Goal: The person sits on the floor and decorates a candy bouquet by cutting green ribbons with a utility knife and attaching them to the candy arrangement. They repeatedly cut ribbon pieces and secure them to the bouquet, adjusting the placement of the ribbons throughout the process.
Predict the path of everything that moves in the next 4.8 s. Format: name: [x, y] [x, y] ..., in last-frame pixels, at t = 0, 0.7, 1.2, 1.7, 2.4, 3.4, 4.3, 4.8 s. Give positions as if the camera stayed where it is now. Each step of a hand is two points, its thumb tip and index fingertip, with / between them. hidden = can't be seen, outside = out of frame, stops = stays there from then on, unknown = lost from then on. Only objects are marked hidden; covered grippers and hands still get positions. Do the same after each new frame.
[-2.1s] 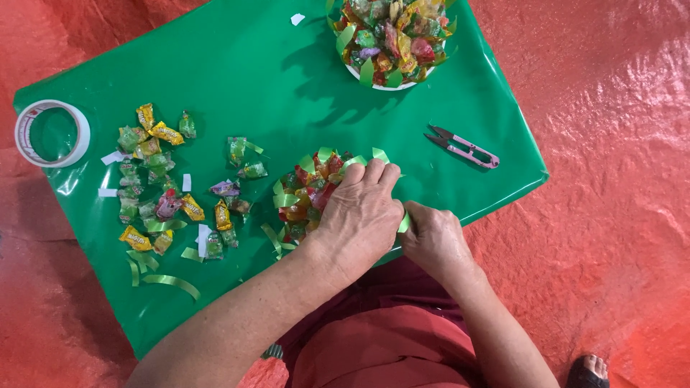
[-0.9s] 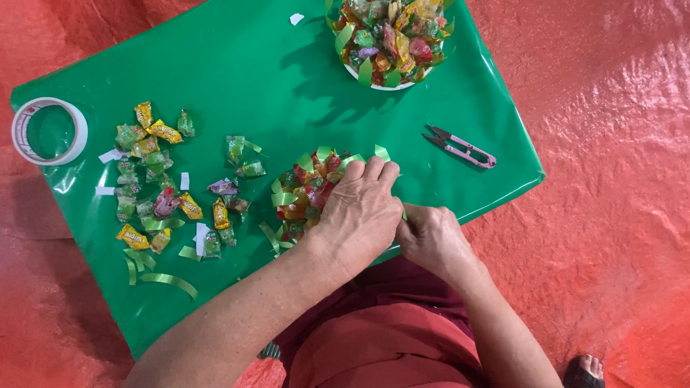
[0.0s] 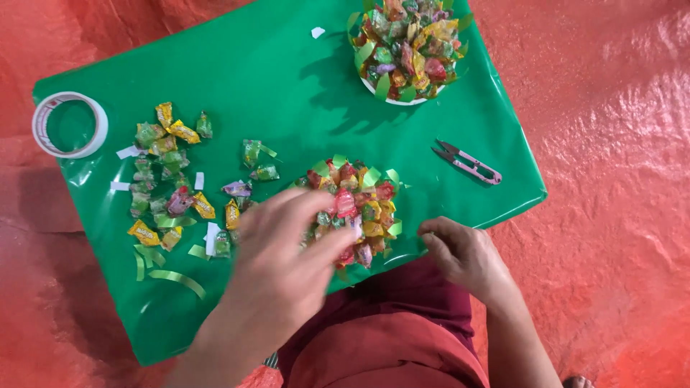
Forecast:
left hand: [325, 250]/[347, 234] [257, 274]/[234, 233] [268, 241]/[259, 204] [287, 224]/[279, 187] [271, 229]/[269, 198] [277, 228]/[270, 199] [284, 226]/[271, 197] [285, 261]/[270, 237]
right hand: [424, 238]/[418, 236] [416, 205]/[408, 162] [428, 208]/[417, 156] [437, 197]/[432, 158] [433, 190]/[430, 157] [428, 189]/[425, 158] [426, 188]/[423, 156] [435, 187]/[435, 156]

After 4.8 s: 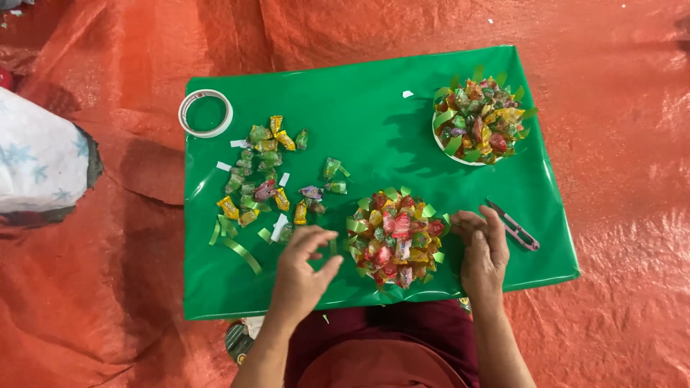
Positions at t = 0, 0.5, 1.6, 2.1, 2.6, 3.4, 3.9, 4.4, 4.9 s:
left hand: [337, 256]/[333, 231] [320, 264]/[321, 241] [380, 283]/[383, 288] [356, 326]/[361, 319] [325, 349]/[333, 340] [315, 232]/[314, 218] [314, 209]/[313, 195] [310, 256]/[300, 238] [315, 253]/[315, 235]
right hand: [479, 233]/[484, 206] [491, 236]/[497, 212] [473, 280]/[470, 258] [485, 300]/[478, 281] [478, 325]/[471, 308] [474, 234]/[468, 214] [469, 215]/[467, 193] [489, 242]/[476, 232] [486, 245]/[474, 237]

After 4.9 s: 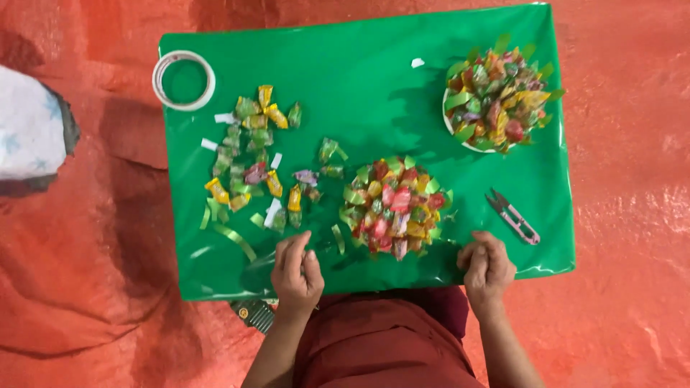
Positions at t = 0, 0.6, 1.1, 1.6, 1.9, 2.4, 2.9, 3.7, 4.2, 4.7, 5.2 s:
candy bouquet with red center and green ribbons: [395, 207] [395, 207] [395, 207] [395, 207] [395, 207] [395, 207] [395, 207] [390, 193] [393, 191] [401, 194] [399, 191]
long curved green ribbon strip: [237, 239] [237, 239] [237, 239] [237, 239] [237, 239] [246, 244] [390, 323] [467, 249] [482, 246] [482, 263] [476, 259]
left hand: [310, 252]/[310, 233] [267, 240]/[268, 230] [296, 208]/[306, 188] [316, 180]/[333, 172] [278, 227]/[295, 211] [236, 233]/[227, 230] [401, 299]/[398, 297] [469, 241]/[466, 230] [478, 243]/[463, 238] [466, 249]/[459, 254] [463, 244]/[458, 249]
right hand: [484, 245]/[472, 236] [499, 246]/[492, 233] [437, 266]/[434, 243] [450, 249]/[445, 226] [462, 220]/[455, 201] [485, 265]/[464, 242] [401, 315]/[387, 314] [472, 259]/[467, 253] [481, 262]/[477, 260] [491, 277]/[489, 279] [468, 267]/[461, 287]

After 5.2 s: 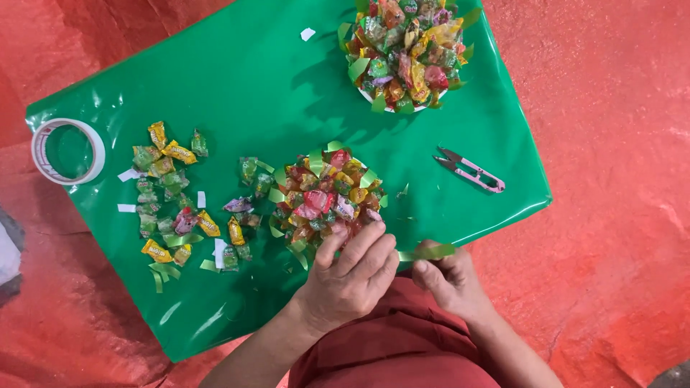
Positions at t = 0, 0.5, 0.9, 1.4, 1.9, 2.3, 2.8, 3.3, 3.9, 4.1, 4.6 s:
long curved green ribbon strip: [423, 253] [419, 226] [411, 232] [408, 231] [401, 229] [401, 230] [395, 235] [392, 238] hidden hidden hidden
pink-purple wrapped candy: [372, 216] hidden hidden hidden hidden hidden hidden hidden [397, 215] [397, 216] [388, 218]
left hand: [397, 250]/[395, 255] [393, 229]/[387, 239] [391, 217]/[384, 216] [390, 215]/[384, 214] [384, 220]/[378, 218] [383, 221]/[376, 219] [384, 221]/[377, 222] [388, 225]/[380, 226] [287, 246]/[315, 250] [266, 274]/[291, 273] [309, 286]/[330, 287]
right hand: [418, 263]/[421, 281] [415, 225]/[415, 240] [403, 227]/[410, 244] [397, 223]/[407, 242] [390, 223]/[398, 243] [384, 220]/[390, 244] [382, 225]/[389, 239] [386, 231]/[390, 239] [414, 225]/[410, 215] [402, 219]/[410, 197] [390, 242]/[404, 211]

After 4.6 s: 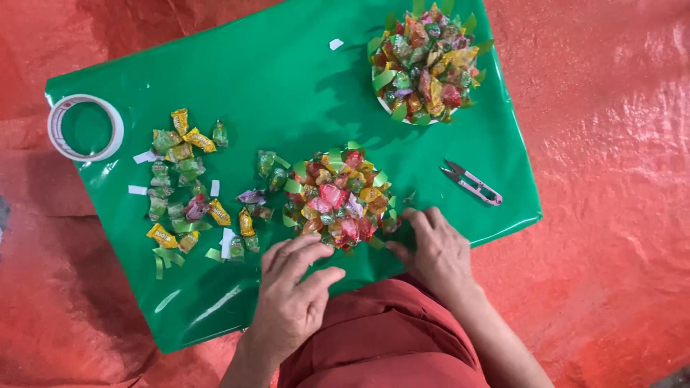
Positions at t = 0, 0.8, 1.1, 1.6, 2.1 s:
pink-purple wrapped candy: [392, 219] [389, 298] [388, 292] [380, 275] [328, 280]
left hand: [319, 273]/[340, 275] [381, 297]/[380, 290] [376, 290]/[373, 284] [363, 297]/[372, 295] [341, 316]/[323, 287]
right hand: [390, 243]/[406, 215] [398, 318]/[400, 296] [389, 309]/[402, 298] [396, 291]/[394, 284] [339, 296]/[346, 295]

